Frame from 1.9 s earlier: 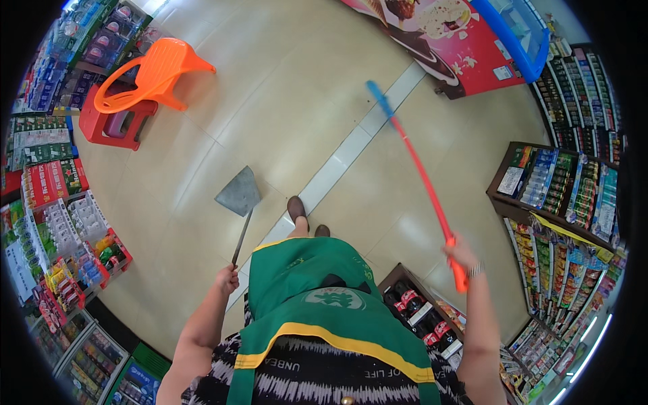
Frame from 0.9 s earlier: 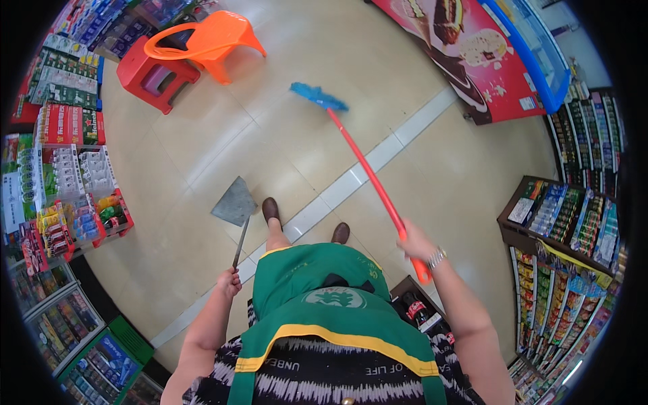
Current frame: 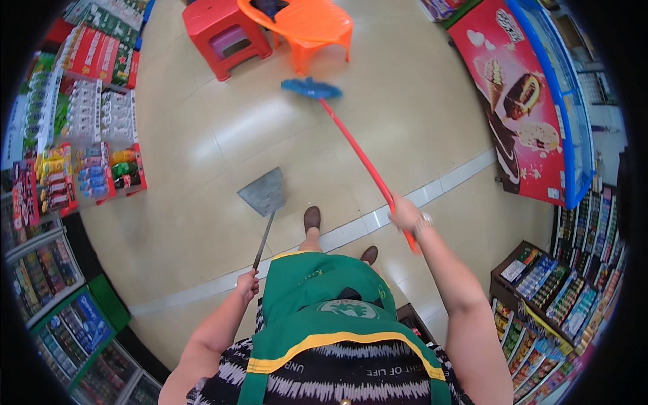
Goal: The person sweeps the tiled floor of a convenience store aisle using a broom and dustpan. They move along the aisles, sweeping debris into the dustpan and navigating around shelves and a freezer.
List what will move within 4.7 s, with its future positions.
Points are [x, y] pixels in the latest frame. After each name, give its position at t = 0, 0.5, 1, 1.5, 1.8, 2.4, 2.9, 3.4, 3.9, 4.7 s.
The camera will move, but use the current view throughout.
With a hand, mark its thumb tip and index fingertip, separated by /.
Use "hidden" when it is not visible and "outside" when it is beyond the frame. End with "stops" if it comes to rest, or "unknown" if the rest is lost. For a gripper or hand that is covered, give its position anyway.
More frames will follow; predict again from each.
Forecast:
red broom with blue bristles: [353, 144] [356, 203] [266, 139] [309, 181] [378, 244] [289, 242] [365, 269] [328, 278] [426, 273] [360, 251]
gray long-handled dustpan: [266, 199] [251, 220] [246, 232] [251, 248] [259, 261] [256, 282] [249, 290] [249, 298] [257, 294] [248, 233]
left hand: [254, 270]/[258, 273] [252, 289]/[258, 290] [260, 303]/[265, 303] [269, 316]/[274, 316] [274, 321]/[278, 321] [270, 340]/[275, 340] [259, 344]/[264, 344] [263, 354]/[267, 354] [262, 346]/[266, 347] [225, 299]/[227, 301]
right hand: [397, 212]/[393, 202] [414, 277]/[413, 268] [339, 185]/[334, 172] [374, 226]/[376, 223] [435, 303]/[434, 293] [353, 271]/[351, 261] [431, 315]/[436, 311] [387, 285]/[389, 281] [477, 288]/[480, 286] [393, 303]/[395, 300]

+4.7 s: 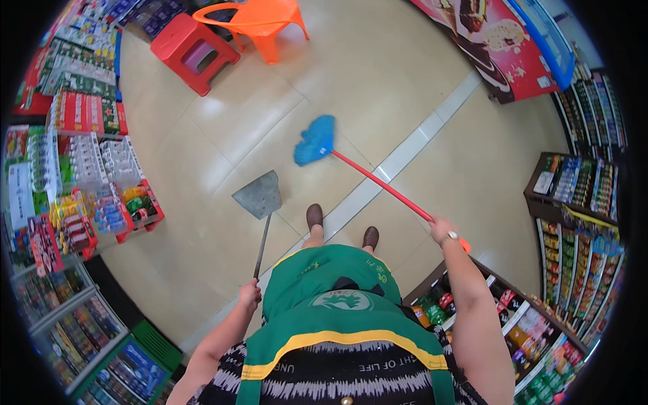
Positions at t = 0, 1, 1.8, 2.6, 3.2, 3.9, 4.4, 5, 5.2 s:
red broom with blue bristles: [377, 181] [386, 192] [394, 243] [354, 227] [373, 229] [354, 156] [374, 186] [358, 140] [399, 136]
gray long-handled dustpan: [262, 202] [253, 174] [327, 117] [368, 133] [383, 134] [384, 132] [377, 120] [369, 108] [358, 101]
left hand: [256, 279]/[260, 281] [240, 254]/[244, 256] [257, 157]/[257, 162] [326, 93]/[320, 88] [370, 118]/[364, 116] [376, 136]/[373, 134] [365, 99]/[363, 96] [352, 87]/[350, 86] [329, 78]/[325, 77]
right hand: [432, 223]/[433, 221] [437, 211]/[437, 210] [394, 317]/[393, 318] [305, 276]/[298, 277] [305, 237]/[298, 242] [274, 190]/[267, 193] [294, 207]/[289, 215] [280, 197]/[277, 205] [342, 191]/[343, 200]

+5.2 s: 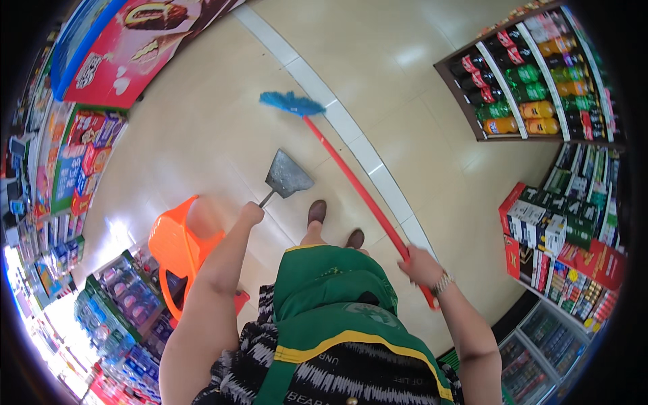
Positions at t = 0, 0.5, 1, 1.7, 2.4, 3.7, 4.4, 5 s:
red broom with blue bristles: [348, 174] [348, 228] [329, 201] [345, 277] [288, 256] [425, 216] [385, 296] [391, 322]
gray long-handled dustpan: [285, 178] [279, 207] [282, 218] [293, 257] [286, 273] [284, 292] [320, 205] [357, 222]
left hand: [259, 211]/[256, 212] [270, 226]/[270, 230] [278, 262]/[278, 261] [302, 276]/[304, 278] [302, 329]/[301, 324] [317, 347]/[315, 341] [267, 273]/[266, 266] [291, 234]/[291, 229]
right hand: [402, 263]/[408, 260] [412, 273]/[417, 271] [429, 244]/[433, 235] [406, 305]/[412, 303] [352, 270]/[358, 263] [490, 224]/[492, 220] [388, 356]/[386, 355] [360, 375]/[354, 375]

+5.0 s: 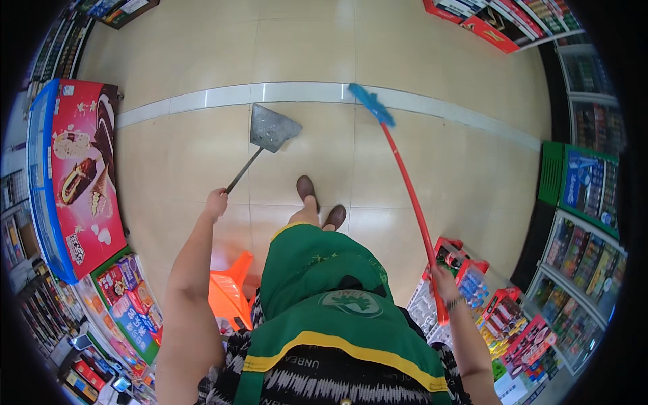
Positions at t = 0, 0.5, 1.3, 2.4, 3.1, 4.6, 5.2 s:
red broom with blue bristles: [407, 180] [357, 212] [339, 195] [279, 166] [255, 197] [228, 190] [189, 211]
gray long-handled dustpan: [269, 135] [283, 160] [268, 157] [232, 179] [225, 186] [234, 216] [239, 228]
left hand: [226, 195]/[228, 192] [258, 176]/[257, 176] [243, 180]/[242, 180] [212, 212]/[212, 213] [215, 221]/[215, 221] [246, 251]/[249, 252] [264, 268]/[269, 266]
right hand: [433, 268]/[429, 274] [368, 275]/[363, 285] [365, 290]/[363, 301] [320, 229]/[326, 241] [325, 281]/[331, 293] [275, 175]/[288, 178] [223, 187]/[234, 178]

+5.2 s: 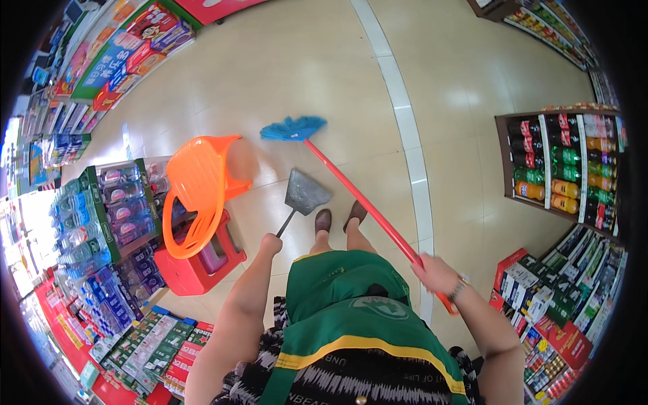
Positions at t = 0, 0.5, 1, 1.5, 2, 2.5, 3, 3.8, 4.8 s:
red broom with blue bristles: [354, 192] [321, 204] [351, 241] [444, 136] [489, 38] [509, 6] outside outside [485, 4]
gray long-handled dustpan: [303, 196] [286, 211] [287, 208] [341, 110] [411, 14] outside outside [444, 17] [454, 47]
left hand: [276, 240]/[277, 241] [269, 247]/[272, 252] [275, 241]/[275, 244] [300, 160]/[304, 162] [377, 30]/[379, 36] outside outside [482, 54]/[478, 58] [492, 88]/[487, 91]
right hand: [414, 264]/[420, 269] [375, 251]/[384, 251] [420, 303]/[427, 309] [513, 247]/[509, 249] [551, 118]/[549, 124] [557, 52]/[557, 58] [551, 22]/[552, 26] outside [521, 4]/[521, 2]

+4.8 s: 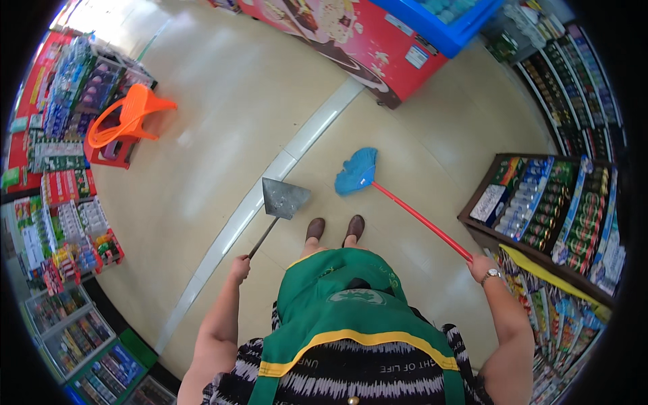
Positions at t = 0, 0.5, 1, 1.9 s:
red broom with blue bristles: [412, 212] [405, 235] [345, 240] [367, 261]
gray long-handled dustpan: [282, 204] [305, 188] [310, 187] [311, 188]
left hand: [247, 260]/[250, 257] [264, 215]/[264, 216] [298, 205]/[295, 203] [296, 202]/[295, 206]
right hand: [468, 263]/[474, 261] [403, 298]/[399, 307] [364, 309]/[356, 318] [368, 323]/[360, 330]

